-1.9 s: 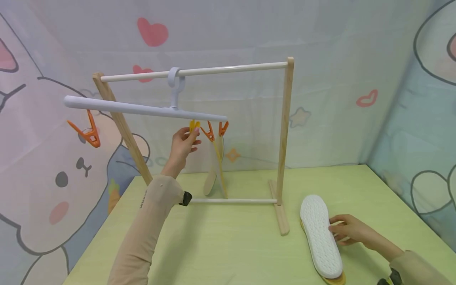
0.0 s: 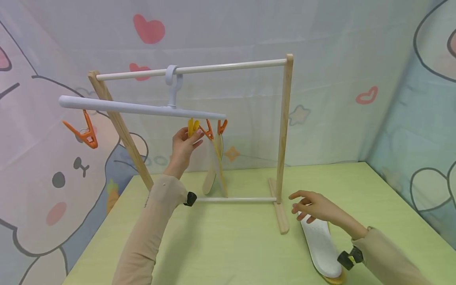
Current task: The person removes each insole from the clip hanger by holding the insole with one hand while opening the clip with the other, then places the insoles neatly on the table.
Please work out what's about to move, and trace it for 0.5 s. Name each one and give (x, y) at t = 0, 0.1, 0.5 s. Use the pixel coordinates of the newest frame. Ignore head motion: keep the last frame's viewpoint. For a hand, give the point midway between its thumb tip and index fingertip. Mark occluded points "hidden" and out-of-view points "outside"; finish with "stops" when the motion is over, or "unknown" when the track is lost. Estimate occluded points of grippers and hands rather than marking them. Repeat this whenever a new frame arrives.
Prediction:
right hand: (286, 198) (282, 195) (269, 186)

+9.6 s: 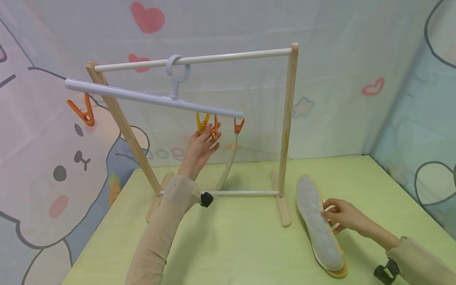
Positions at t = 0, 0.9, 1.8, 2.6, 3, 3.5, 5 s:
grey insole with yellow edge: (318, 223) (322, 230) (325, 232) (324, 237) stops
left hand: (210, 125) (211, 126) (212, 127) (211, 128) (210, 127) (212, 129) (217, 132)
right hand: (313, 209) (319, 212) (326, 216) (326, 216) (327, 216) (321, 208) (271, 172)

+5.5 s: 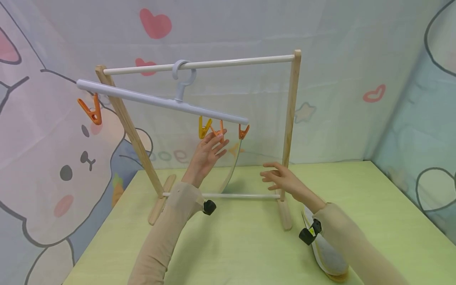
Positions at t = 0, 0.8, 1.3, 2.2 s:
beige insole: (234, 168) (234, 168) (234, 168) (243, 168)
left hand: (220, 136) (221, 136) (221, 137) (231, 141)
right hand: (260, 168) (246, 160) (243, 150) (242, 147)

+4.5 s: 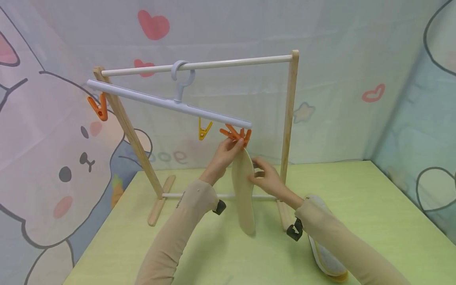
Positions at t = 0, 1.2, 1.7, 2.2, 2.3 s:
beige insole: (244, 190) (245, 194) (248, 196) (247, 197) (247, 199)
right hand: (244, 167) (248, 176) (250, 178) stops

